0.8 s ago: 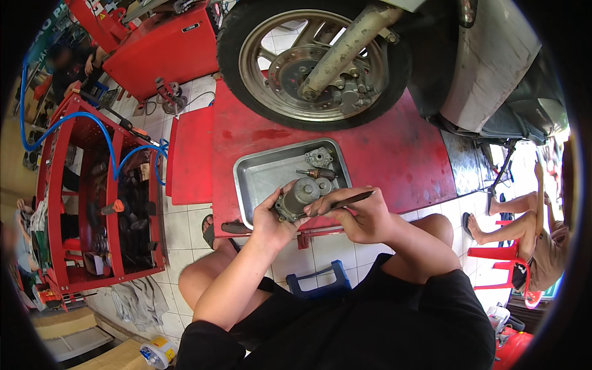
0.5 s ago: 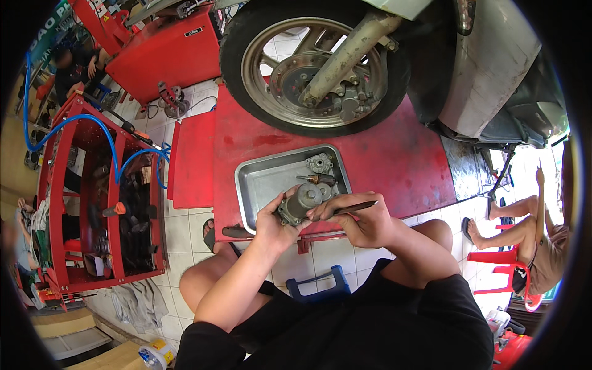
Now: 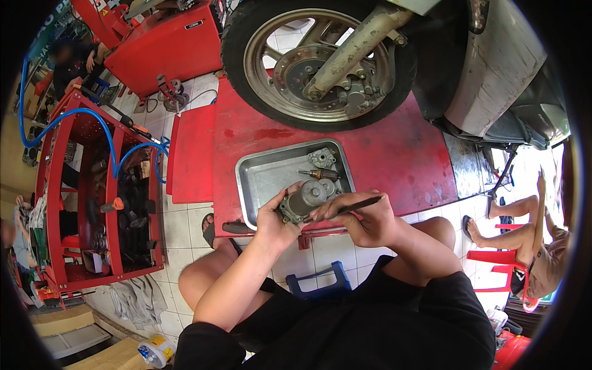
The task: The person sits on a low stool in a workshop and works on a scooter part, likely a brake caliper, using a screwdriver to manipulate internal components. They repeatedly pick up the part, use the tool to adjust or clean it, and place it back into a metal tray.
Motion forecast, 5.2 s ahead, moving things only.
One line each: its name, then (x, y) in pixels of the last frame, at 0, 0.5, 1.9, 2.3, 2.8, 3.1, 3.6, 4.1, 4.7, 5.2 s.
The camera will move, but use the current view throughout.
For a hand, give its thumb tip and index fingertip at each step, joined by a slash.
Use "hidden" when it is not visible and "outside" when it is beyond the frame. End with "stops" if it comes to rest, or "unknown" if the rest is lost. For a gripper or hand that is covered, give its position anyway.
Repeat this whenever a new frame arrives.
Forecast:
long dark metal screwdriver: (348, 208) (351, 208) (347, 194) (348, 193) (347, 194) (347, 196) (351, 193) (348, 195) (351, 190) (351, 186)
right hand: (340, 212)/(330, 213) (338, 212)/(332, 212) (332, 200)/(333, 183) (332, 206)/(327, 191) (333, 210)/(329, 198) (339, 205)/(326, 191) (337, 206)/(329, 195) (345, 201)/(337, 185) (340, 197)/(335, 186) (346, 193)/(338, 177)

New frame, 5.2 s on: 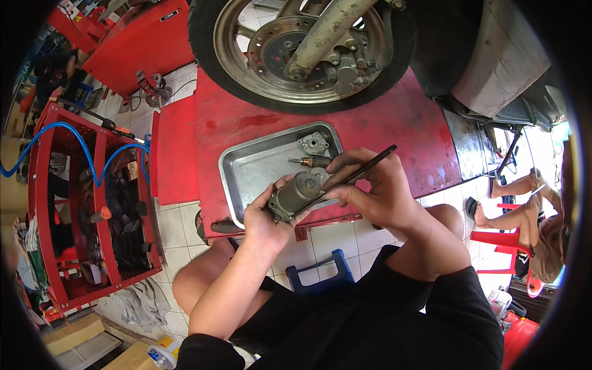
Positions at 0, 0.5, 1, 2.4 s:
grey cylindrical starter motor: (295, 195) (297, 198) (285, 188) (180, 212)
long dark metal screwdriver: (347, 179) (338, 195) (341, 189) (249, 197)
left hand: (269, 187)/(287, 175) (271, 190)/(289, 178) (258, 180)/(277, 167) (163, 217)/(165, 208)
right hand: (341, 189)/(331, 170) (331, 202)/(327, 196) (328, 199)/(323, 197) (248, 199)/(243, 192)

